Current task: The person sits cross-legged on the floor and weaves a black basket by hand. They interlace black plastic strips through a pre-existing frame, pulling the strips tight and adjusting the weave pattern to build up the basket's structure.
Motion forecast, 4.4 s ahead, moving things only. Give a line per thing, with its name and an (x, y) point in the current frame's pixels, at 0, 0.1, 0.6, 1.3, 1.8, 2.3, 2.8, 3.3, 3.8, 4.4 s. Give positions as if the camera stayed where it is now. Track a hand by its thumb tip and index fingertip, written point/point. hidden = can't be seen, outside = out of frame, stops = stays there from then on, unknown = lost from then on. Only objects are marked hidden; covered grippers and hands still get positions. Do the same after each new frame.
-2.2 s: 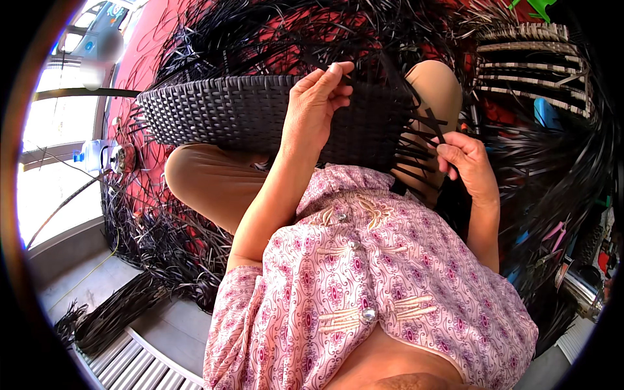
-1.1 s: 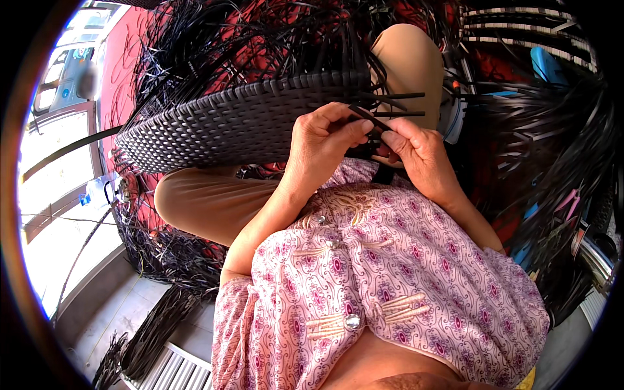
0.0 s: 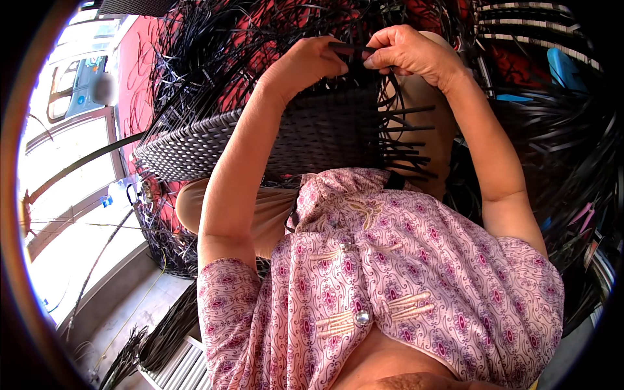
long black plastic weaving strip: (353, 50) (355, 57) (354, 73) (343, 76) (343, 74) (340, 74) (324, 77) (319, 78) (307, 82) (301, 81)
left hand: (343, 71)/(348, 52) (342, 69)/(348, 52) (321, 77)/(319, 74) (298, 85)/(308, 74) (293, 80)/(301, 73) (282, 86)/(282, 84) (259, 85)/(267, 77) (248, 89)/(253, 88) (227, 100)/(235, 94) (223, 103)/(231, 98)
right hand: (369, 66)/(367, 62) (368, 69)/(366, 64) (406, 70)/(408, 71) (382, 70)/(387, 72) (393, 71)/(398, 73) (406, 66)/(415, 71) (392, 72)/(401, 78) (394, 66)/(407, 74) (402, 67)/(410, 75) (390, 65)/(400, 69)

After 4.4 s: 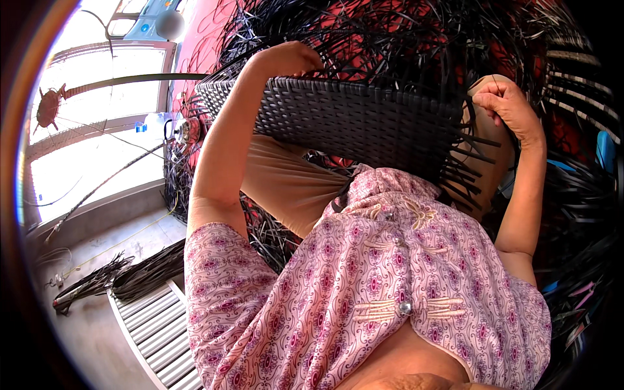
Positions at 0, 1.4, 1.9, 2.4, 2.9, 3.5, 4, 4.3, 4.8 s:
long black plastic weaving strip: (395, 80) (377, 80) (373, 79) (363, 83) (359, 87) (354, 90) (347, 88) (347, 90) (350, 93)
left hand: (312, 71)/(320, 70) (286, 69)/(295, 67) (281, 73)/(287, 67) (274, 69)/(274, 70) (276, 77)/(273, 78) (281, 78)/(262, 83) (268, 74)/(263, 80) (261, 80)/(252, 84) (264, 85)/(256, 84)
right hand: (476, 97)/(482, 104) (461, 91)/(464, 94) (459, 89)/(462, 92) (484, 101)/(486, 109) (482, 106)/(485, 112) (473, 101)/(476, 107) (467, 98)/(469, 103) (478, 106)/(479, 111) (475, 107)/(475, 112)

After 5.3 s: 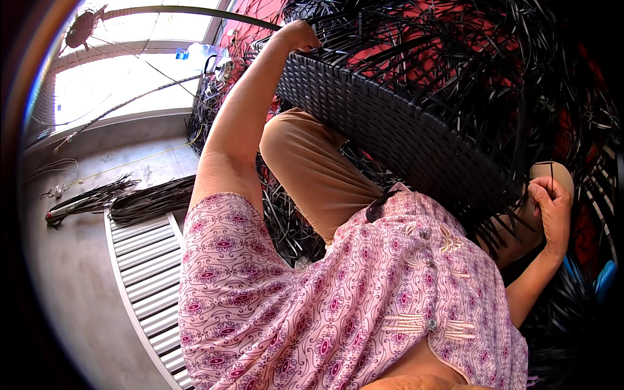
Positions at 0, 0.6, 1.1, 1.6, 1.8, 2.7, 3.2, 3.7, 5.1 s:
long black plastic weaving strip: (417, 103) (418, 101) (413, 99) (412, 97) (407, 97) (397, 94) (391, 91) (390, 87) (380, 87)
left hand: (319, 44)/(309, 49) (321, 45)/(308, 46) (299, 47)/(297, 39) (308, 44)/(297, 42) (299, 40)/(296, 39) (293, 40)/(285, 37) (281, 40)/(278, 38) (285, 39)/(275, 32) (271, 37)/(269, 33)

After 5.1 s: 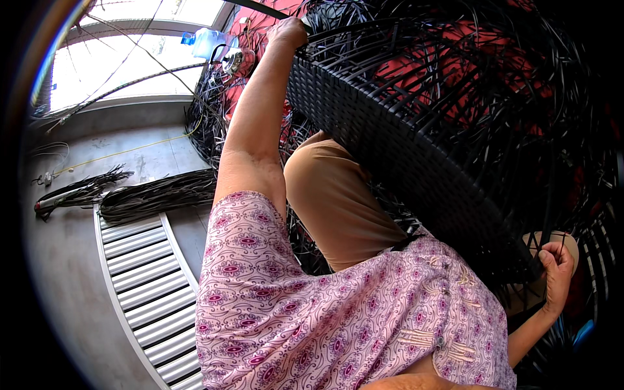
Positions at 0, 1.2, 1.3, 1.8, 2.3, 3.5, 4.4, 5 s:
long black plastic weaving strip: (431, 133) (436, 136) (436, 136) (431, 138) (428, 135) (425, 132) (419, 123) (411, 121)
left hand: (302, 38)/(299, 32) (305, 31)/(302, 27) (306, 32)/(301, 29) (316, 31)/(304, 37) (310, 36)/(302, 38) (304, 28)/(303, 32) (277, 37)/(279, 42) (277, 32)/(273, 27)
right hand: (543, 250)/(545, 251) (543, 251)/(545, 251) (543, 251)/(545, 251) (543, 251)/(545, 253) (543, 250)/(546, 253) (546, 252)/(549, 252) (546, 279)/(545, 291) (544, 280)/(544, 291)

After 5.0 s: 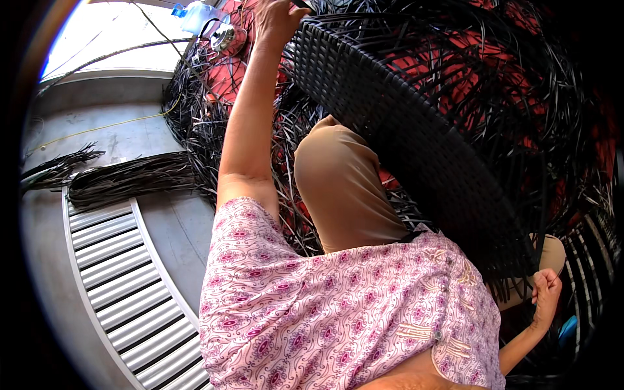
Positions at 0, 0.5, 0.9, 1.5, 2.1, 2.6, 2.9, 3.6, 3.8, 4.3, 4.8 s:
black woven basket panel: (411, 146) (411, 146) (414, 143) (412, 134) (414, 133) (411, 136) (407, 128) (400, 121) (399, 120) (401, 114) (395, 110)
long black plastic weaving strip: (441, 115) (446, 117) (448, 116) (359, 18) (356, 21) (356, 37) (348, 30) (321, 27) (320, 24) (326, 21) (321, 24)
left hand: (298, 4)/outside (330, 27)/(338, 27) (329, 28)/(337, 28) (337, 26)/(339, 28) (333, 33)/(343, 29) (343, 32)/(334, 33) (302, 1)/(306, 0) (301, 14)/(304, 21) stops
right hand: (538, 271)/(538, 281) (538, 272)/(537, 283) (581, 255)/(578, 260) (364, 39)/(375, 40) (370, 32)/(377, 37) (363, 46)/(376, 49) (372, 37)/(383, 40) (326, 53)/(344, 31) (324, 45)/(342, 27) (330, 22)/(340, 26) (322, 28)/(331, 29)

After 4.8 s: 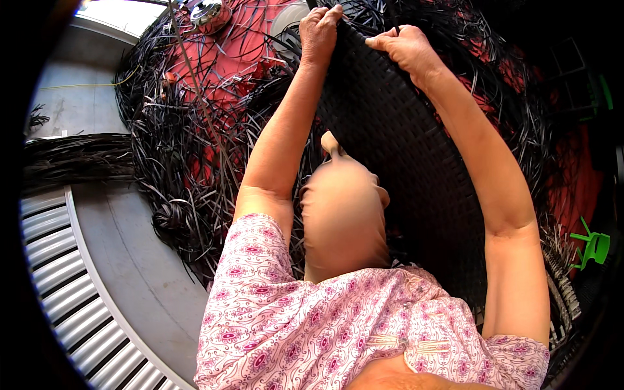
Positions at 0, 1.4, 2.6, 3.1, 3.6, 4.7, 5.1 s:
black woven basket panel: (409, 151) (406, 154) (422, 165) (420, 166) (414, 173) (414, 167) (413, 167)
long black plastic weaving strip: (358, 32) (353, 35) (396, 53) (389, 58) (383, 60) (379, 55) (380, 54)
left hand: (339, 8)/(341, 19) (328, 14)/(335, 18) (389, 48)/(399, 40) (377, 43)/(386, 31) (376, 54)/(377, 43) (374, 41)/(374, 35) (371, 39)/(371, 35)
right hand: (363, 39)/(371, 44) (358, 51)/(369, 44) (393, 58)/(406, 68) (398, 61)/(403, 72) (379, 73)/(398, 65) (380, 56)/(398, 69) (383, 53)/(401, 66)

